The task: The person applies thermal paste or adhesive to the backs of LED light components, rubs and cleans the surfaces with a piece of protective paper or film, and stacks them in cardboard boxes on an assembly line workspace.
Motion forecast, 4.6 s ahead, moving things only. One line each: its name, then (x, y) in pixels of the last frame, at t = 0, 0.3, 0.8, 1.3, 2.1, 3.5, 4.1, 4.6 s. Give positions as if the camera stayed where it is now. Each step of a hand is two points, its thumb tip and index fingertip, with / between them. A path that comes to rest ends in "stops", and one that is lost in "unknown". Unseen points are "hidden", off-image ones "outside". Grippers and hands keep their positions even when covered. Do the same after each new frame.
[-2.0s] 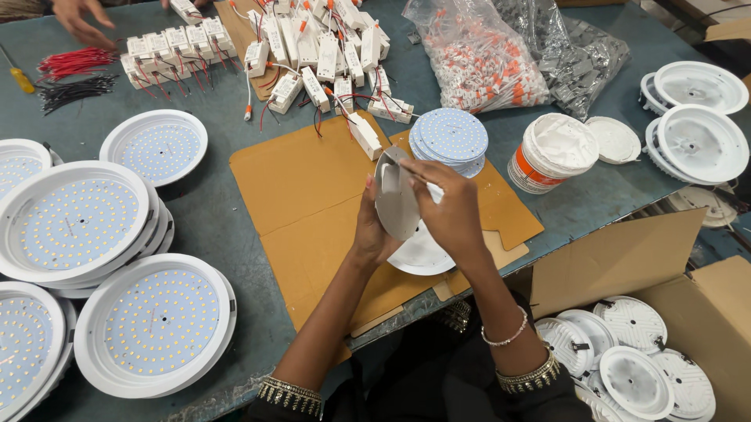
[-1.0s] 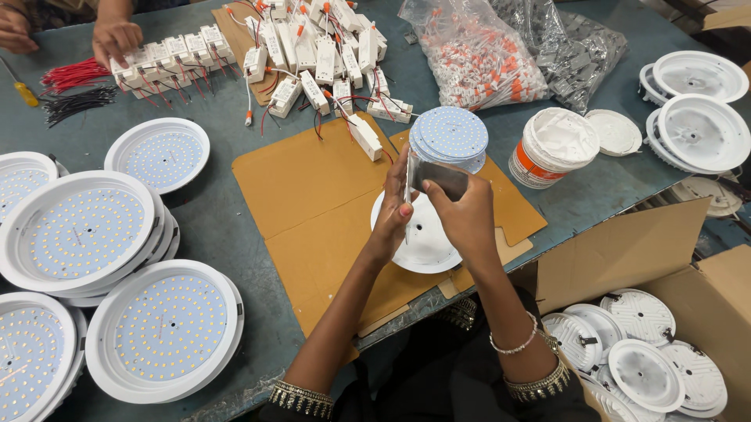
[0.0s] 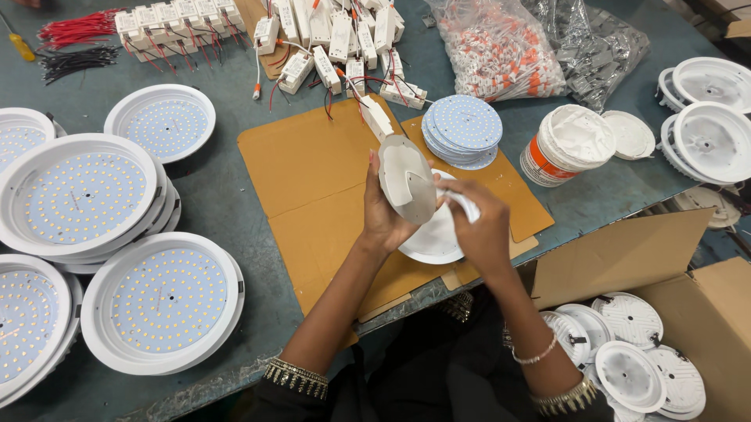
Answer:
metal scraper blade: (448, 197) (432, 187) (446, 185) (434, 206) (408, 158) (521, 187) (521, 183) (499, 196)
round LED board: (407, 179) (408, 182) (404, 177) (401, 175) (401, 175) (435, 214) (335, 165) (258, 166)
white round light housing: (432, 223) (432, 223) (432, 223) (432, 223) (432, 223) (436, 214) (333, 165) (254, 164)
left hand: (367, 155)/(414, 151) (372, 157)/(418, 154) (374, 167)/(405, 146) (398, 185)/(384, 132) (386, 176)/(414, 155) (434, 227)/(413, 176) (309, 188)/(312, 183) (361, 217)/(341, 210)
right hand: (446, 202)/(437, 184) (436, 195)/(427, 175) (436, 190)/(438, 176) (423, 213)/(427, 204) (410, 180)/(411, 162) (524, 189)/(524, 187) (522, 184)/(525, 181) (518, 210)/(509, 199)

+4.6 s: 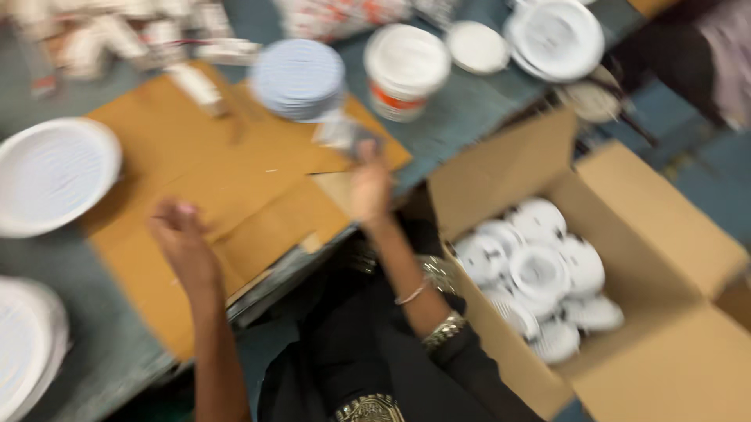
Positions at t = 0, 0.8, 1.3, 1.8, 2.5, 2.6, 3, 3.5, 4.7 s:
metal scraper blade: (350, 138) hidden hidden hidden (202, 118) (255, 107) (364, 111) (369, 123) (439, 58)
white round light housing: (512, 313) (512, 313) (503, 313) (537, 265) (300, 195) stops
right hand: (371, 148)/(362, 139) (548, 277)/(546, 285) (500, 315)/(511, 300) (552, 279)/(557, 269) (350, 168)/(332, 162) (342, 157)/(328, 138) (359, 135)/(347, 133) (368, 143)/(358, 144) (440, 69)/(452, 58)

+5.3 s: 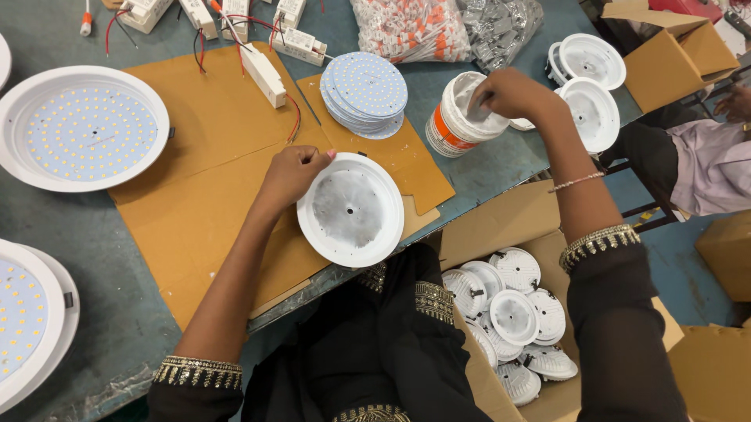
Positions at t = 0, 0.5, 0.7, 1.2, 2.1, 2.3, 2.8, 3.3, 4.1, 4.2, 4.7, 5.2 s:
metal scraper blade: (481, 105) (484, 104) (489, 96) (479, 96) (464, 121) (400, 165) (362, 194) (406, 179) (374, 179) (364, 188) (386, 233) (380, 202)
white round light housing: (350, 210) (348, 208) (347, 208) (348, 208) (347, 192) (348, 193) (354, 195) (371, 197) stops
left hand: (333, 153)/(304, 178) (329, 151)/(303, 177) (329, 151)/(304, 178) (328, 150)/(303, 176) (319, 134)/(310, 164) (318, 137)/(316, 160) (324, 139)/(314, 168) (352, 146)/(341, 169) (356, 151)/(353, 168) (355, 150)/(350, 168) (347, 147)/(337, 168) (349, 152)/(340, 172)
right hand: (484, 108)/(469, 103) (481, 115)/(468, 107) (481, 109)/(471, 94) (464, 98)/(469, 84) (476, 126)/(468, 107) (409, 174)/(403, 152) (371, 224)/(360, 200) (407, 172)/(414, 187) (370, 188)/(366, 164) (372, 202)/(356, 178) (402, 242)/(373, 237) (400, 211)/(388, 194)

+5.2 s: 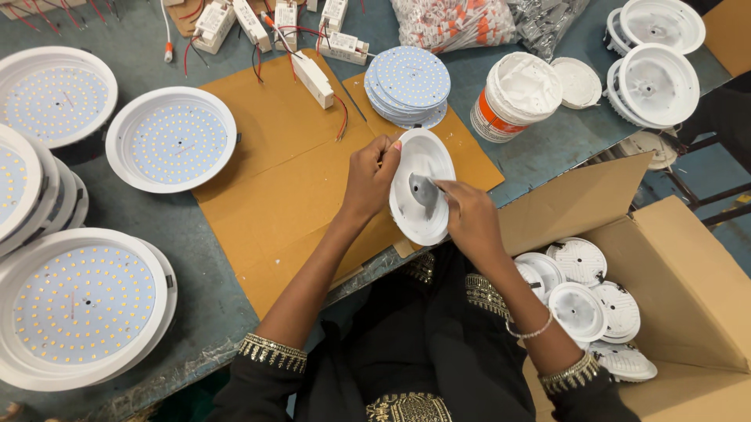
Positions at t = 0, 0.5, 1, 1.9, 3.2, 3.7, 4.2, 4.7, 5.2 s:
metal scraper blade: (429, 191) (423, 225) (459, 164) (436, 167) (437, 217) (413, 188) (470, 198) (433, 202) (420, 182)
right hand: (450, 199)/(438, 183) (417, 228)/(419, 211) (454, 168)/(453, 154) (439, 173)/(430, 159) (430, 217)/(437, 214) (418, 196)/(402, 177) (472, 203)/(456, 188) (440, 211)/(436, 191) (421, 187)/(415, 171)

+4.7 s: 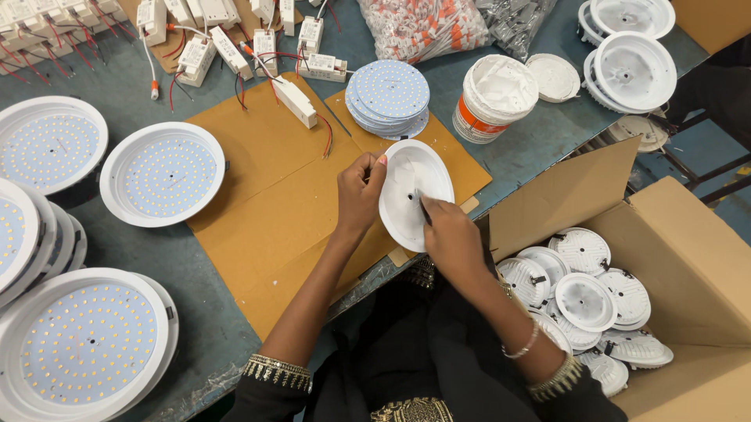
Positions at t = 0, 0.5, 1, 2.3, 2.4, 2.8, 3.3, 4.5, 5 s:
metal scraper blade: (424, 207) (407, 190) (431, 182) (428, 211) (451, 188) (476, 163) (475, 165) (500, 62) (510, 68)
round LED board: (391, 90) (391, 90) (391, 90) (391, 90) (391, 90) (391, 90) (395, 88) (317, 152) (336, 156)
left hand: (383, 158)/(377, 180) (385, 160)/(385, 176) (386, 161)/(380, 182) (373, 154)/(370, 173) (365, 152)/(363, 161) (378, 117)/(350, 88) (449, 107)/(389, 46) (270, 151)/(322, 113) (289, 152)/(343, 122)
right hand: (431, 217)/(425, 196) (408, 195)/(401, 180) (436, 188)/(433, 176) (428, 215)/(428, 201) (446, 189)/(444, 184) (477, 164)/(474, 158) (477, 166)/(468, 163) (489, 64)/(491, 49) (511, 65)/(520, 49)

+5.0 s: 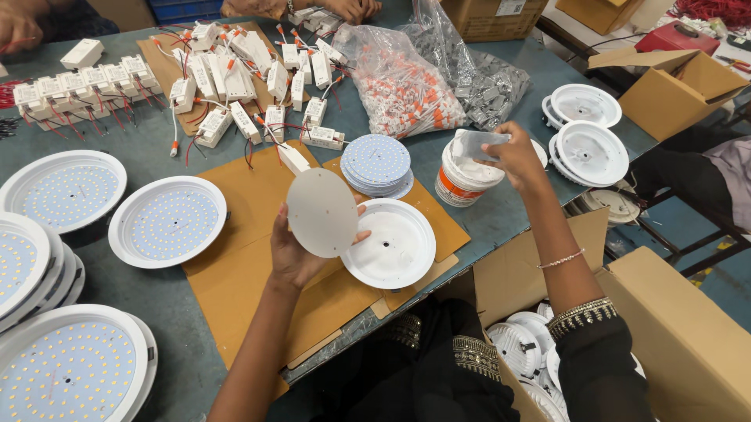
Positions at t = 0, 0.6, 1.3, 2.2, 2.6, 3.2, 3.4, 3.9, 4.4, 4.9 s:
metal scraper blade: (481, 145) (363, 209) (347, 241) (381, 205) (377, 220) (356, 216) (344, 240) (374, 214) (370, 244) (364, 220)
round LED board: (323, 212) (346, 222) (346, 225) (351, 228) (355, 230) (344, 227) (339, 224) (342, 226) (343, 229) (333, 219)
left hand: (279, 205)/(331, 182) (308, 212)/(354, 198) (310, 218)/(352, 202) (326, 226)/(358, 208) (338, 231)/(361, 208) (312, 211)/(351, 207) (304, 209)/(351, 204) (296, 207)/(347, 198) (300, 207)/(347, 200) (299, 216)/(339, 198)
right hand: (481, 143)/(489, 131) (371, 224)/(368, 196) (364, 261)/(351, 240) (379, 211)/(374, 195) (369, 225)/(366, 206) (358, 220)/(344, 201) (352, 244)/(334, 223) (380, 220)/(362, 204) (380, 252)/(363, 230) (363, 227)/(358, 209)

